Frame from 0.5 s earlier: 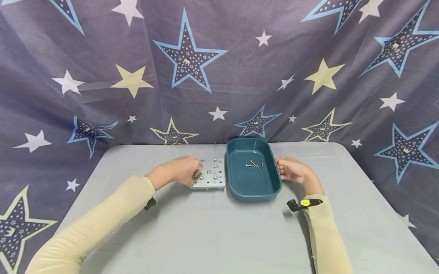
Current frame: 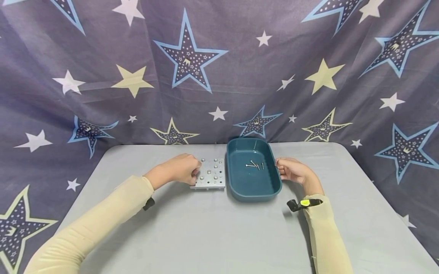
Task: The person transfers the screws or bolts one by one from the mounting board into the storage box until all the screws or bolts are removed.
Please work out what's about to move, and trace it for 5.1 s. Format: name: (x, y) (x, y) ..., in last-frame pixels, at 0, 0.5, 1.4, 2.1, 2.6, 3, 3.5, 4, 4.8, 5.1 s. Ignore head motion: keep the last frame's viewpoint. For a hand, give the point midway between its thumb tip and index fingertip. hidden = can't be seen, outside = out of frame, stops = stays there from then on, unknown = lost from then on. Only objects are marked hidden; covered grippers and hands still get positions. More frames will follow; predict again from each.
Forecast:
left hand: (187, 176) (188, 175) (194, 171) (202, 165) (207, 156) (217, 146) (226, 138) (234, 136) (247, 139) (247, 143)

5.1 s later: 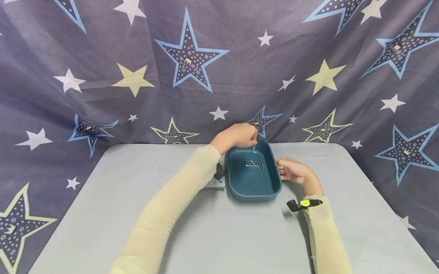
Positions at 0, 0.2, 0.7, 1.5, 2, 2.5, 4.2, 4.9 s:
silver screw: (254, 148) (253, 150) (250, 155) (244, 165) (243, 166) hidden hidden (244, 166)
left hand: (248, 143) (246, 143) (244, 149) (237, 158) (235, 160) unknown

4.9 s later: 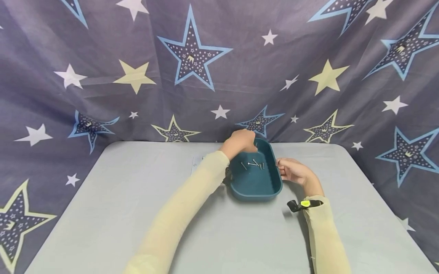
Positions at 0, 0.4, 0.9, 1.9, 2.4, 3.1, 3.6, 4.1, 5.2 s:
left hand: (248, 147) (249, 140) (231, 139) (203, 151) (193, 160) (192, 164) stops

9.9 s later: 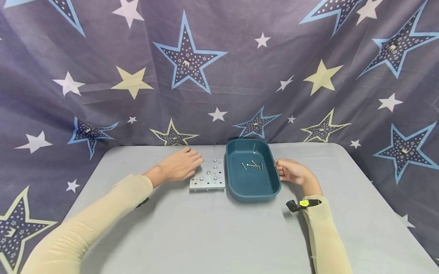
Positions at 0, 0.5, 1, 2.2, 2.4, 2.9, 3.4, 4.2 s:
silver screw: hidden hidden hidden hidden hidden (216, 156) (226, 152) (240, 149)
left hand: (194, 165) (193, 163) (196, 158) (202, 151) (203, 151) (207, 149) (216, 144) (233, 142)

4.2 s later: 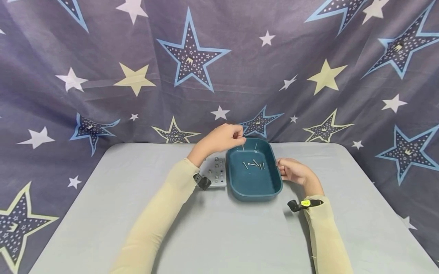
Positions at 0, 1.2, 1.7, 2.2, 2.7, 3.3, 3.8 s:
silver screw: (243, 148) (247, 158) (245, 165) (243, 169) (241, 170) (241, 171) hidden
left hand: (235, 140) (239, 152) (238, 160) (236, 162) stops

